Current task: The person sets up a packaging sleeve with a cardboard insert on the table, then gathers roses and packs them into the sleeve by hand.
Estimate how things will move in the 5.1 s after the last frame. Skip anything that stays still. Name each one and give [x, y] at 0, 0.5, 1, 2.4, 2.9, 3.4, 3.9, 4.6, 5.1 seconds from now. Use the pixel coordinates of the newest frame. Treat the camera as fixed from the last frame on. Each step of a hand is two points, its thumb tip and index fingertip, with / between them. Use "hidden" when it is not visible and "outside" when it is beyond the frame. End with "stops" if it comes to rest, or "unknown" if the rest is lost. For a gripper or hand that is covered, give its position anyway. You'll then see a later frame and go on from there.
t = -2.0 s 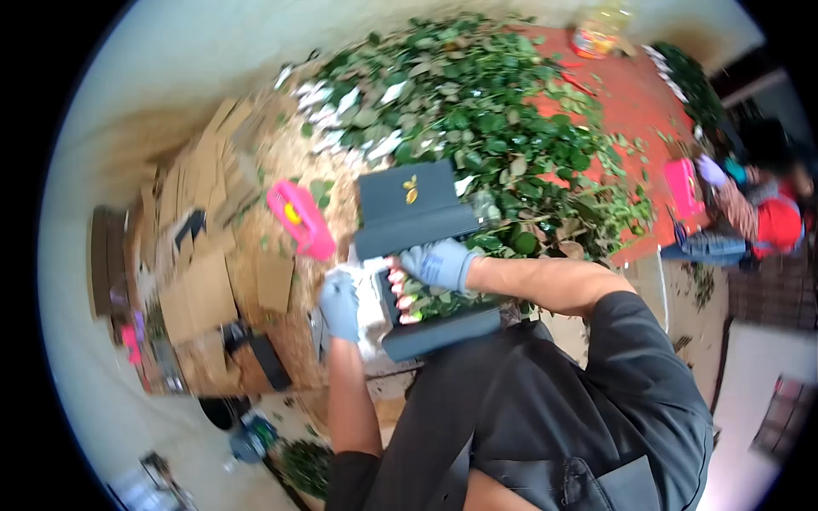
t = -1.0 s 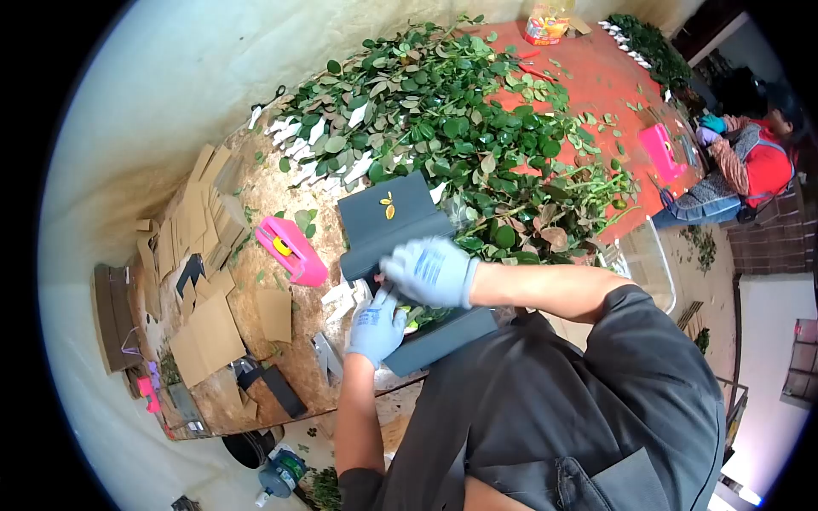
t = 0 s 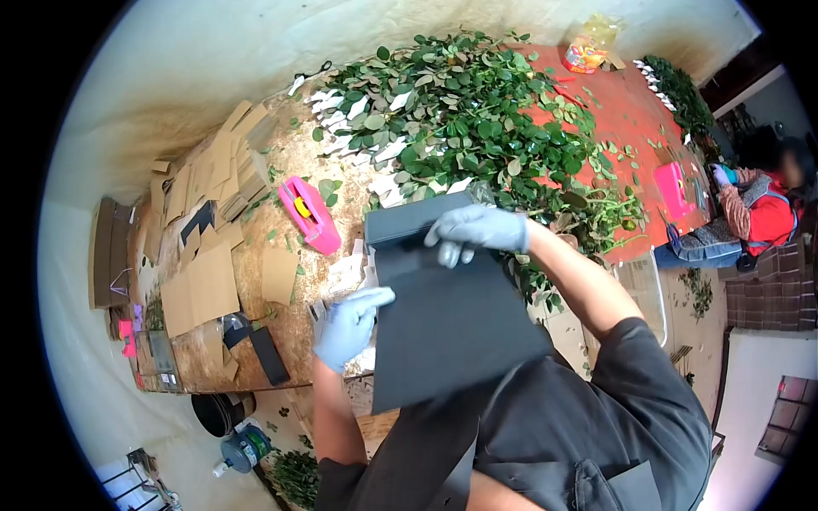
black corrugated packaging sleeve: [441, 287] [430, 269] [423, 256] [427, 260] stops
brown cardboard insert: [279, 273] [279, 273] [279, 273] [283, 264] [413, 269] [413, 269] [403, 273] [411, 255] [411, 255]
pink rose with leafy stem: hidden hidden hidden hidden hidden hidden hidden [432, 82] [454, 107]
white bud cover: hidden hidden hidden hidden hidden hidden hidden [400, 101] [394, 128]
left hand: [374, 308]/[390, 298] [423, 320]/[422, 294] [399, 301]/[391, 294] [305, 281]/[308, 272] [419, 292]/[400, 305] [432, 329]/[424, 304] [421, 321]/[420, 308] [423, 331]/[424, 302] [421, 328]/[425, 303]
right hand: [443, 230]/[434, 245] [422, 296]/[421, 273] [419, 300]/[419, 273] [421, 302]/[421, 273] [418, 275]/[436, 283] [421, 276]/[436, 276] [414, 274]/[406, 260] [415, 88]/[414, 79] [430, 118]/[434, 111]

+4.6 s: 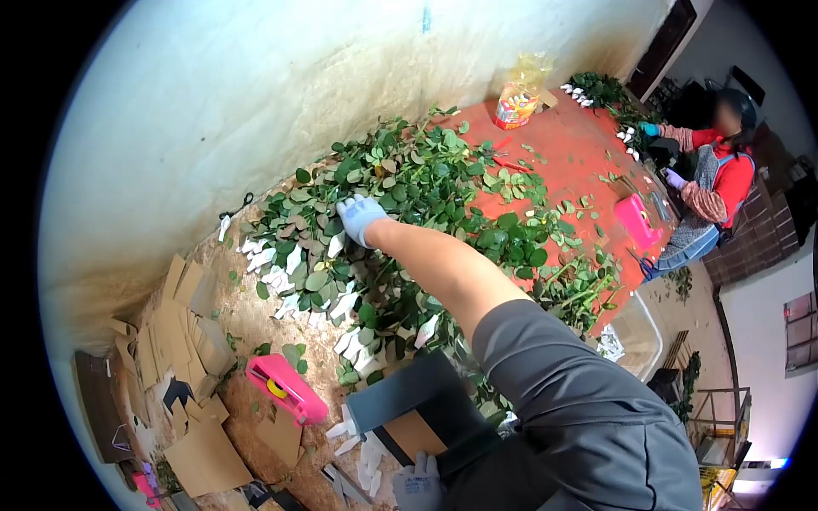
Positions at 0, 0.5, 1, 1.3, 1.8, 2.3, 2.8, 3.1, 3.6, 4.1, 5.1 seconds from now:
pink rose with leafy stem: [364, 211] [402, 270] [449, 416] [442, 425] [453, 440] [457, 441] [453, 440] [458, 439] [457, 438] [456, 442] [451, 443]
white bud cover: [336, 244] [343, 317] [404, 432] [405, 445] [419, 460] [425, 460] [423, 460] [426, 459] [416, 462] hidden hidden
left hand: [439, 478]/[430, 454] [436, 477]/[432, 455] [440, 476]/[432, 469] [434, 479]/[432, 461] [415, 474]/[406, 462] [416, 468]/[406, 470] [411, 474]/[401, 469] [417, 467]/[409, 465] [396, 479]/[391, 478] [426, 498]/[412, 477] [438, 477]/[436, 461]
right hand: [348, 224]/[344, 211] [379, 296]/[381, 285] [444, 428]/[444, 421] [428, 442]/[418, 434] [438, 453]/[424, 449] [435, 449]/[416, 445] [437, 447]/[419, 443] [435, 449]/[421, 443] [437, 446]/[423, 442] [434, 453]/[425, 449] [387, 293]/[384, 284]

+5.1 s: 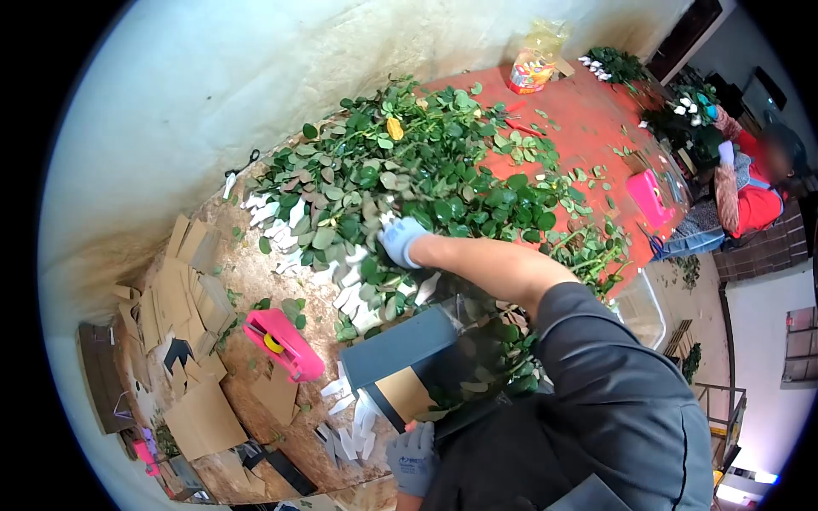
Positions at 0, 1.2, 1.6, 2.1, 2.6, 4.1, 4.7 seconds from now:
black corrugated packaging sleeve: [415, 377] [434, 388] [418, 373] [414, 376] [412, 374] stops
pink rose with leafy stem: [406, 227] [446, 305] [458, 372] [442, 385] [447, 392] [436, 387] [436, 404]
left hand: [430, 442]/[429, 424] [439, 441]/[431, 425] [427, 445]/[427, 424] [429, 445]/[427, 425] [402, 425]/[395, 416] [427, 441]/[423, 422] [431, 449]/[421, 418]
right hand: [390, 247]/[387, 239] [432, 331]/[422, 317] [494, 364]/[490, 357] [423, 405]/[414, 398] [425, 405]/[414, 399] [412, 401]/[399, 395] [359, 220]/[359, 217]

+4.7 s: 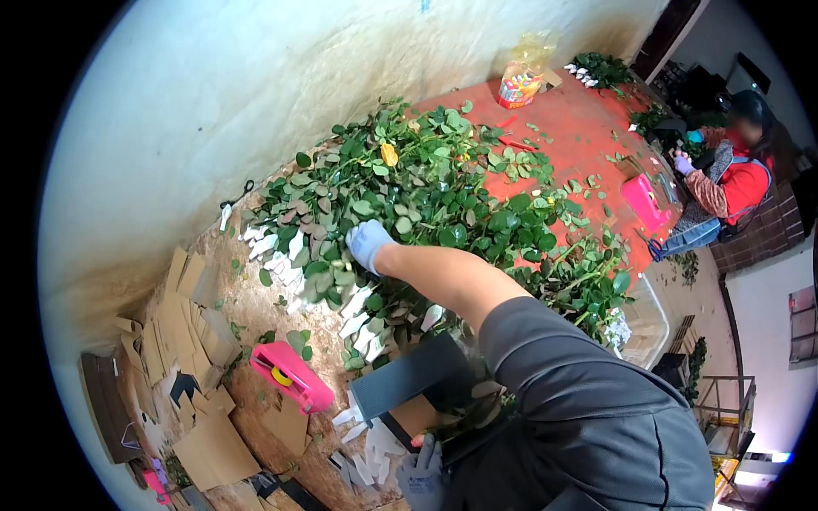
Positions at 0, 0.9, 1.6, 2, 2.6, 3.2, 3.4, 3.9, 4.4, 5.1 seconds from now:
pink rose with leafy stem: [364, 245] [463, 403] [453, 410] [443, 410] [452, 410] stops
pink rose with leafy stem: hidden hidden hidden hidden hidden [372, 245] [373, 255] [453, 370] [453, 398] [455, 388]
left hand: [447, 471]/[435, 442] [441, 467]/[437, 446] [409, 450]/[396, 435] [383, 449]/[384, 445] [443, 467]/[422, 437] [433, 466]/[424, 437] [433, 468]/[423, 437] [441, 466]/[423, 438] [434, 468]/[423, 441] [430, 470]/[424, 441]
right hand: [358, 249]/[359, 246] [502, 380]/[497, 370] [434, 425]/[422, 418] [427, 421]/[416, 417] [433, 426]/[418, 421] [363, 254]/[358, 244] [370, 261]/[369, 258] [455, 394]/[451, 387] [478, 396]/[478, 388] [480, 386]/[481, 378]

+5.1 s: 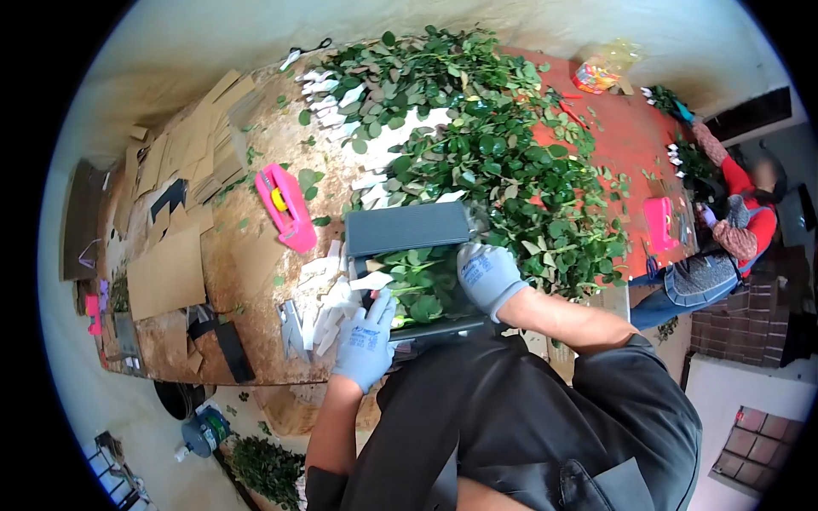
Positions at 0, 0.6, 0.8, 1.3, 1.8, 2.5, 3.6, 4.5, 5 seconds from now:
black corrugated packaging sleeve: [412, 262] [415, 260] [412, 263] [410, 259] [414, 259] [411, 261] [415, 258] [412, 259] [396, 275]
pink rose with leafy stem: [441, 268] [441, 276] [435, 279] [418, 274] [426, 273] [422, 273] [438, 277] stops
left hand: [382, 341]/[391, 305] [383, 343]/[392, 303] [384, 344]/[392, 306] [385, 345]/[390, 311] [395, 340]/[392, 299] [305, 295]/[303, 292] [392, 316]/[400, 296] [391, 314]/[393, 289] [375, 330]/[383, 307]
right hand: [470, 268]/[473, 262] [421, 281]/[413, 267] [421, 283]/[418, 274] [382, 293]/[384, 269] [403, 277]/[391, 265] [400, 273]/[398, 268] [489, 175]/[490, 163] [447, 113]/[448, 113] [397, 76]/[392, 69]

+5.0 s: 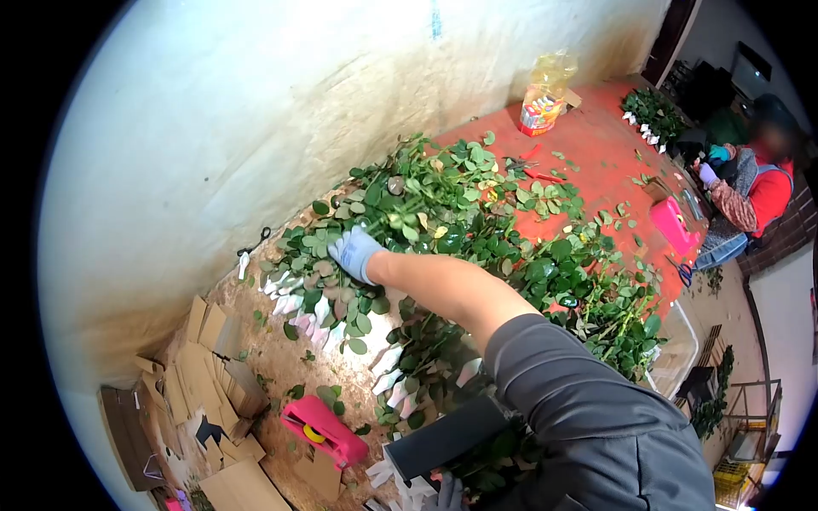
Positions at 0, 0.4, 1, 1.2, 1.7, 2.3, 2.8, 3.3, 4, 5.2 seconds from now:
black corrugated packaging sleeve: [454, 450] [458, 448] [452, 457] [453, 457] [460, 446] [463, 455] [466, 456] [473, 462] [474, 469] [466, 458]
bunch of leafy roses: hidden [349, 229] [349, 229] [342, 234] [349, 236] [432, 302] [432, 302] hidden hidden hidden
pink rose with leafy stem: hidden hidden hidden hidden hidden hidden [419, 305] [486, 303] [500, 447] [482, 451]
white bud cover: hidden hidden hidden hidden hidden hidden hidden [324, 408] [439, 470] [423, 470]
left hand: [457, 502]/[455, 483] [459, 502]/[457, 485] [460, 500]/[457, 482] [459, 498]/[457, 480] [467, 503]/[463, 483] [469, 506]/[463, 486] [466, 502]/[463, 484] [466, 509]/[460, 492] [464, 507]/[461, 490] [419, 480]/[418, 479]
right hand: [350, 260]/[342, 251] [431, 338]/[415, 327] [335, 265]/[314, 224] [344, 268]/[320, 226] [336, 251]/[333, 242] [445, 369]/[437, 361] [410, 325]/[412, 322] [526, 266]/[503, 253] [525, 425]/[525, 415] [485, 466]/[457, 460]

